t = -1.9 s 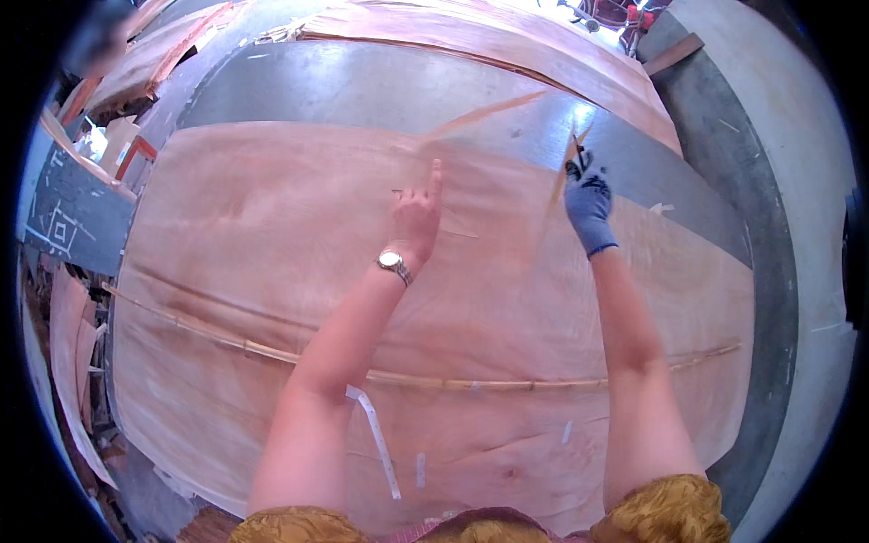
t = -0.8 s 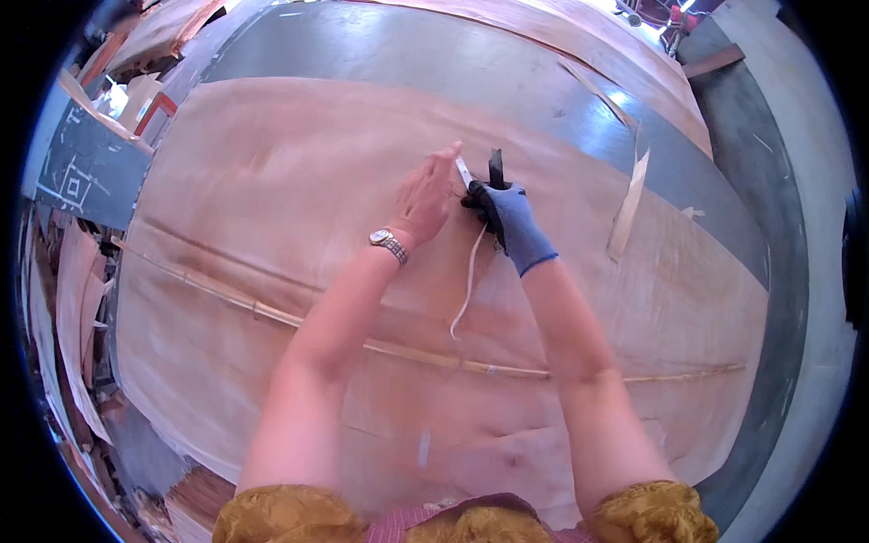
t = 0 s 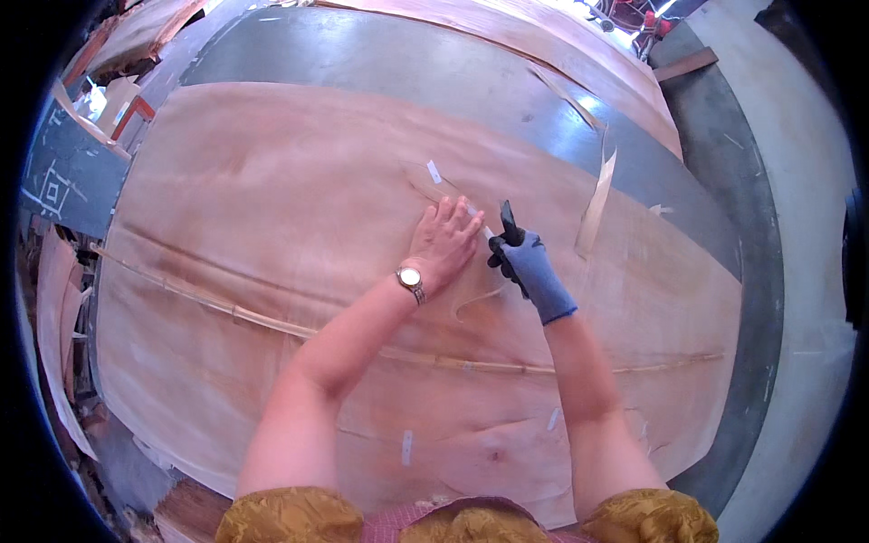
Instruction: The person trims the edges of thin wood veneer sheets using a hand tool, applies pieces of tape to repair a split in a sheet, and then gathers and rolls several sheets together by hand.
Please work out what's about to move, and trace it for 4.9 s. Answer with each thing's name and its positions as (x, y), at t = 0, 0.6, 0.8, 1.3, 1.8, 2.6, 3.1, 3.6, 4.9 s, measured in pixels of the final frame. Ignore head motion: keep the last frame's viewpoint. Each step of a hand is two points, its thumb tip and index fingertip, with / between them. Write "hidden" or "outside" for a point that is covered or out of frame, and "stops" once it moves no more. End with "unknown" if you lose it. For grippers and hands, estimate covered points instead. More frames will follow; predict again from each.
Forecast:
black utility knife: (511, 233) (455, 181) (495, 249) (591, 462) (602, 411) (596, 471) (571, 467) (545, 449) (202, 487)
white tape strip: (486, 236) (432, 175) (463, 246) (577, 442) (595, 403) (600, 468) (563, 465) (499, 455) hidden
left hand: (475, 235)/(484, 211) (438, 221)/(435, 183) (450, 223)/(444, 186) (499, 371)/(522, 345) (575, 416)/(595, 402) (586, 488)/(603, 473) (496, 478)/(515, 460) (450, 462)/(456, 434) (137, 271)/(137, 247)
right hand: (496, 235)/(498, 242) (451, 193)/(462, 193) (478, 262)/(474, 268) (581, 457)/(578, 449) (594, 410)/(588, 411) (593, 476)/(594, 474) (561, 472)/(558, 465) (527, 450)/(547, 447) (196, 481)/(199, 476)

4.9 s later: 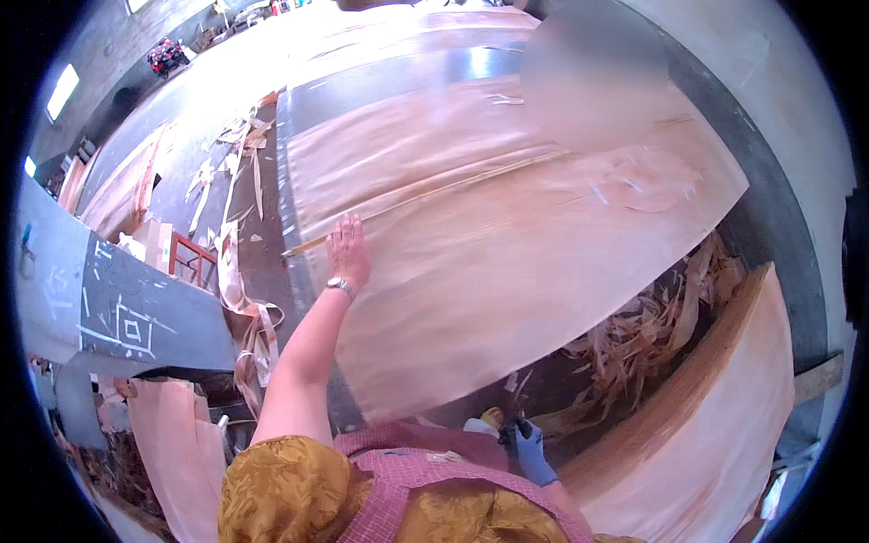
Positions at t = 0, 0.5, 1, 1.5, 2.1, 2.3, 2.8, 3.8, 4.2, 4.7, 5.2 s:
black utility knife: (520, 425) (401, 370) (401, 392) (319, 359) (324, 389) (326, 391) (317, 340) (346, 364) (370, 391) (412, 434) outside
large patched veneer sheet: (496, 210) (496, 210) (496, 210) (496, 210) (496, 210) (515, 170) (510, 168) (511, 218) (538, 254) (568, 293) outside
long bamboo stick: (482, 174) (517, 251) (498, 277) (455, 193) (471, 232) (489, 201) (427, 155) (376, 335) hidden hidden hidden
left hand: (370, 244)/(365, 221) (380, 330)/(389, 317) (319, 158)/(308, 135) (321, 161)/(310, 135) (322, 155)/(309, 150) (314, 145)/(307, 146) (313, 146)/(310, 153) (441, 347)/(443, 341) (468, 426)/(478, 412) (449, 479)/(451, 472) (422, 449)/(425, 468)
right hand: (512, 423)/(508, 422) (407, 364)/(395, 349) (401, 380)/(399, 372) (317, 347)/(331, 355) (318, 375)/(328, 381) (319, 375)/(327, 382) (312, 324)/(321, 334) (342, 357)/(352, 363) (336, 347)/(363, 362) (414, 422)/(410, 418) outside

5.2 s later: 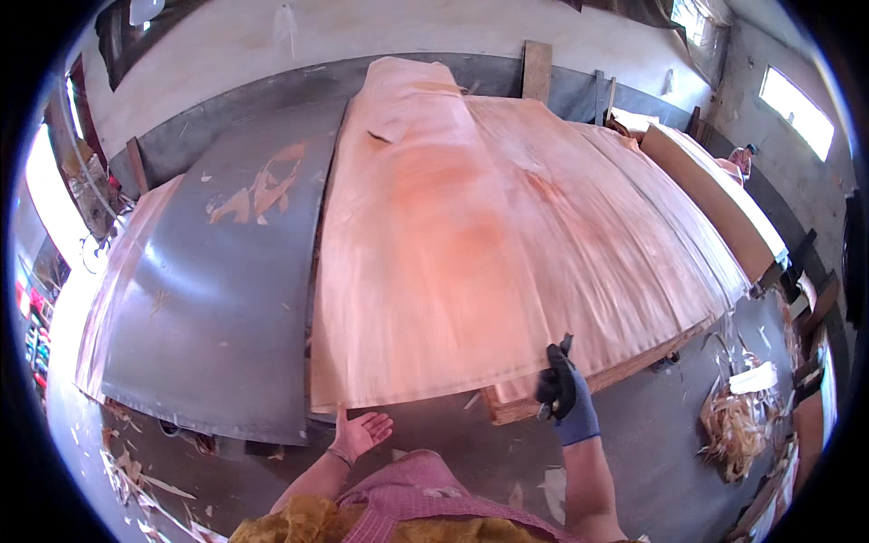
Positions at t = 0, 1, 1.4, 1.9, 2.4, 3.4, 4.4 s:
black utility knife: (562, 353) (722, 294) (715, 288) (702, 309) (689, 307) (682, 323) (679, 331)
large patched veneer sheet: (428, 231) (588, 214) (591, 219) (581, 222) (570, 225) (559, 270) (563, 302)
left hand: (340, 400)/(376, 412) (526, 342)/(524, 343) (531, 352)/(533, 356) (518, 371)/(522, 375) (515, 367)/(519, 372) (510, 384)/(496, 391) (496, 413)/(497, 413)
right hand: (554, 348)/(559, 362) (717, 292)/(713, 293) (711, 287)/(708, 287) (697, 308)/(695, 306) (684, 307)/(683, 305) (679, 322)/(679, 315) (677, 331)/(675, 332)

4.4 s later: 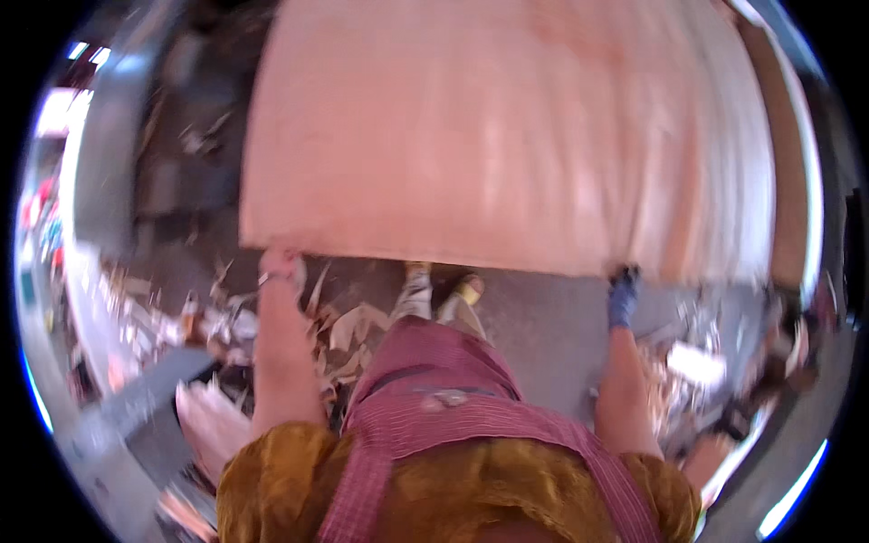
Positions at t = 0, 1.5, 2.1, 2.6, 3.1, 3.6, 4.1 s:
black utility knife: (629, 274) (629, 363) (648, 326) (563, 363) (534, 369) (502, 375) (470, 379)
large patched veneer sheet: (468, 115) (526, 65) (537, 40) stops
long bamboo stick: hidden (659, 328) (711, 145) (626, 95) (655, 239) (663, 291) (262, 124)
left hand: (287, 238)/(292, 236) (492, 234)/(495, 192) (516, 234)/(512, 195) (565, 260)/(550, 242) (572, 388)/(565, 396) (557, 334)/(555, 338) (345, 353)/(346, 353)
right hand: (624, 272)/(623, 270) (630, 352)/(624, 362) (646, 317)/(638, 325) (556, 357)/(551, 365) (528, 454)/(524, 457) (540, 452)/(536, 453) (461, 378)/(470, 376)

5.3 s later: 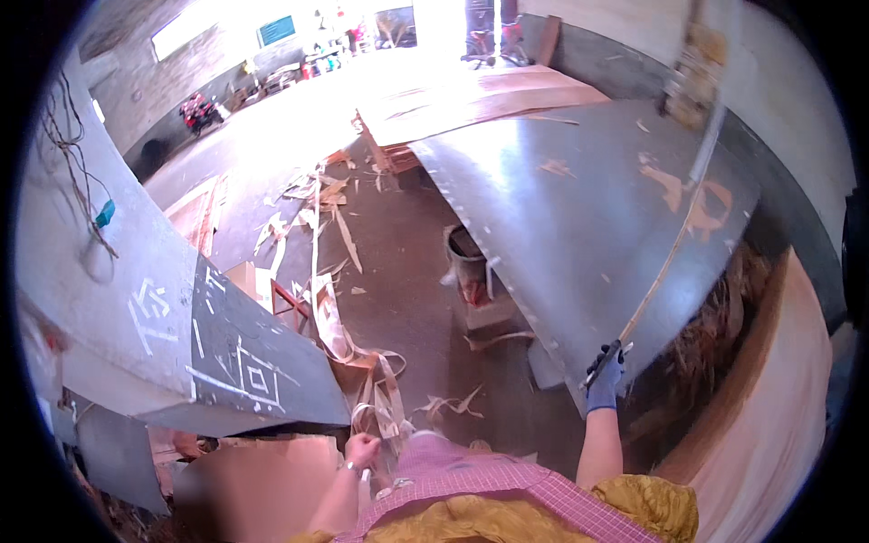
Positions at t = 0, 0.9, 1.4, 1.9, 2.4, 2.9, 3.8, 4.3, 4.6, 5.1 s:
black utility knife: (607, 357) (524, 190) (390, 135) (392, 164) (388, 154) (378, 117) (392, 118) (395, 121) (393, 134) (394, 144)
long bamboo stick: (675, 244) (593, 178) (593, 178) hidden hidden hidden hidden hidden hidden hidden
bundle of veneer sheets: (468, 98) (468, 98) (468, 98) (417, 118) (422, 113) (423, 91) (420, 88) (423, 93) stops
left hand: (380, 441)/(377, 445) (306, 202)/(306, 204) (286, 201)/(285, 203) (331, 128)/(330, 131) (365, 122)/(367, 124) (402, 118)/(400, 122) (402, 110)/(400, 116) (408, 119)/(404, 126) (407, 123)/(404, 129) (401, 116)/(400, 121)
right hand: (618, 342)/(608, 351) (514, 185)/(522, 190) (384, 135)/(384, 138) (390, 157)/(396, 168) (384, 146)/(389, 157) (377, 115)/(379, 118) (390, 113)/(395, 120) (395, 113)/(400, 124) (396, 126)/(396, 137) (395, 142)/(395, 145)

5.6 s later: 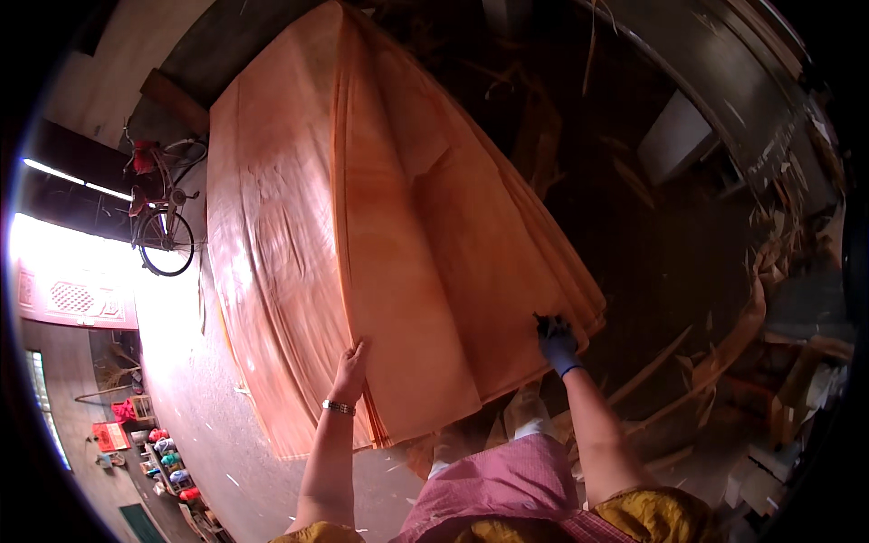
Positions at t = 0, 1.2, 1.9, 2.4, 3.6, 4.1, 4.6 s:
black utility knife: (545, 324) hidden hidden (592, 315) (414, 340) (545, 293) (591, 356)
bundle of veneer sheets: (373, 238) (374, 236) (396, 247) (408, 259) (350, 284) (409, 263) (448, 247)
left hand: (368, 340)/(377, 342) (495, 282)/(503, 298) (287, 314)/(298, 331) (284, 319)/(288, 337) (199, 296)/(208, 318) (308, 283)/(308, 316) (473, 283)/(472, 304)
right hand: (539, 328)/(549, 317) (548, 320)/(536, 317) (589, 320)/(577, 319) (584, 314)/(593, 303) (399, 344)/(404, 345) (538, 302)/(548, 296) (576, 352)/(593, 348)

